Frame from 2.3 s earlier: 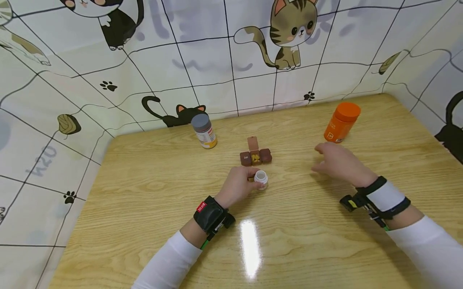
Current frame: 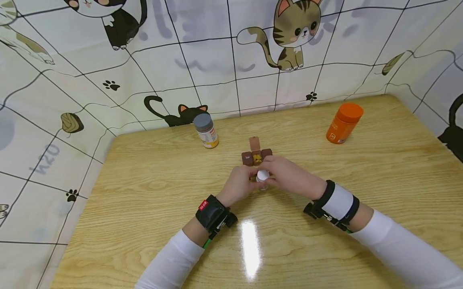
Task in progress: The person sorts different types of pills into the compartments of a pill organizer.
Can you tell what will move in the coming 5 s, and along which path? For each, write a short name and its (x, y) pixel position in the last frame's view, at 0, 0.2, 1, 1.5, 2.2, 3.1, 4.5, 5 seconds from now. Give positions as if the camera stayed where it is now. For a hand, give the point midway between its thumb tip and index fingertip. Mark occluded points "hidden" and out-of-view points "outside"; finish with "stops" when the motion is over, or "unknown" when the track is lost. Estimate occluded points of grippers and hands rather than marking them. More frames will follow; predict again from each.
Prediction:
small white pill bottle: (263, 184) (263, 184) (262, 186) (263, 185) (263, 186) (264, 186) (350, 159) (349, 158)
small white bottle cap: (263, 174) (263, 174) (263, 176) (264, 176) (264, 176) (265, 177) (357, 151) (356, 151)
left hand: (271, 181) (269, 184) (268, 185) (271, 184) (270, 186) (271, 187) (267, 191) (252, 166)
right hand: (264, 179) (265, 180) (262, 176) (264, 182) (264, 177) (265, 183) (354, 159) (352, 141)

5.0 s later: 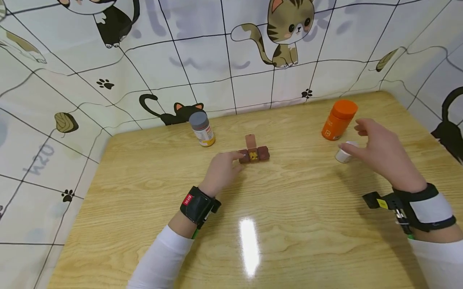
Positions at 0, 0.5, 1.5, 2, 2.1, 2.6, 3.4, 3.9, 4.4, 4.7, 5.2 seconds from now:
brown pill organizer: (253, 154) (253, 154) (252, 153) (251, 153) (251, 153) (250, 153) (244, 155) (241, 156) stops
right hand: (346, 136) (273, 138) (258, 162) (258, 163) (258, 163) (260, 164) (252, 162) (247, 160) (244, 158) (244, 157) (243, 152)

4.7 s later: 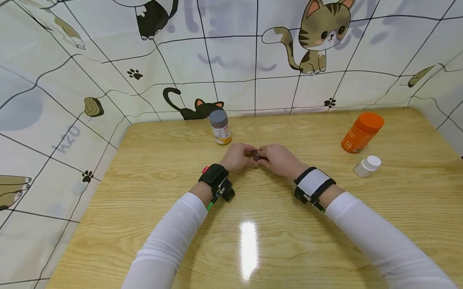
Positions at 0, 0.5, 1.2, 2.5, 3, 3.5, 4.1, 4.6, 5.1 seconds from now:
brown pill organizer: (258, 156) (258, 155) (269, 159) stops
gray supplement bottle with white and yellow label: (221, 132) (221, 132) (221, 132) (221, 132) (222, 133) (258, 166) (274, 188) stops
gray bottle cap with orange inside: (218, 118) (218, 118) (218, 118) (218, 118) (218, 118) (256, 149) (273, 173) stops
left hand: (262, 158) (262, 159) (259, 163) (221, 126) (224, 124) (261, 154) (281, 179) stops
right hand: (261, 159) (260, 154) (262, 142) (246, 120) (247, 133) (279, 160) (282, 180) (276, 174) (272, 173)

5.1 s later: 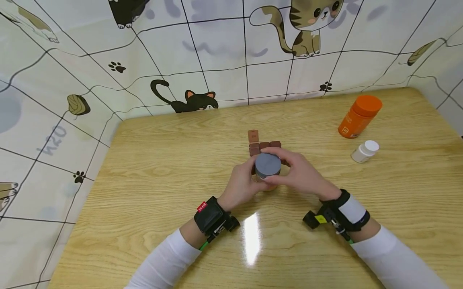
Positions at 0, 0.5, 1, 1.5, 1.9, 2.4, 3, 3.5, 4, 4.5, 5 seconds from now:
gray bottle cap with orange inside: (268, 165) (268, 165) (267, 165) (269, 164) (268, 165) (268, 165) (269, 164) (269, 164) (269, 164) (304, 158) (348, 179)
right hand: (266, 166) (269, 162) (267, 164) (271, 162) (270, 166) (268, 164) (269, 164) (268, 165) (267, 165) (305, 155) (351, 183)

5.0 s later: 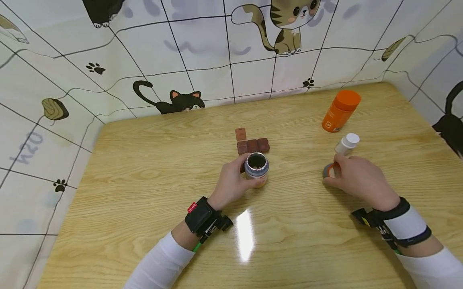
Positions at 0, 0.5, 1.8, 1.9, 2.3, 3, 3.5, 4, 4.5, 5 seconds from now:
brown pill organizer: (252, 146) (252, 146) (252, 146) (251, 146) (251, 145) (249, 145) (243, 145) (241, 145) stops
gray supplement bottle with white and yellow label: (257, 170) (257, 170) (257, 170) (257, 170) (259, 168) (269, 153) (261, 139) (262, 136) (263, 133) (261, 132)
left hand: (264, 169) (263, 168) (242, 147) (242, 147) stops
right hand: (334, 176) (305, 170) (256, 170) (256, 170) (259, 168) (268, 154) (266, 139) (259, 133) (254, 133) (252, 131)

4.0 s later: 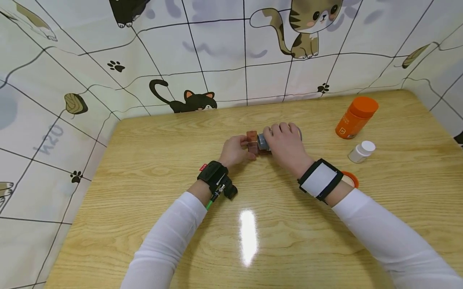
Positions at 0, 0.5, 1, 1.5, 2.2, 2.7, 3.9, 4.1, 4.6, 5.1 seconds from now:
gray supplement bottle with white and yellow label: (275, 139) (276, 136) (274, 135) (273, 134) (272, 134) (271, 133) (273, 157) (272, 158) stops
left hand: (257, 148) (257, 148) (257, 148) (257, 148) (257, 147) (257, 148) (257, 148) (257, 148) (256, 147) (259, 135)
right hand: (272, 136) (267, 135) (265, 134) (262, 134) (261, 135) (261, 135) (274, 154) (272, 157) stops

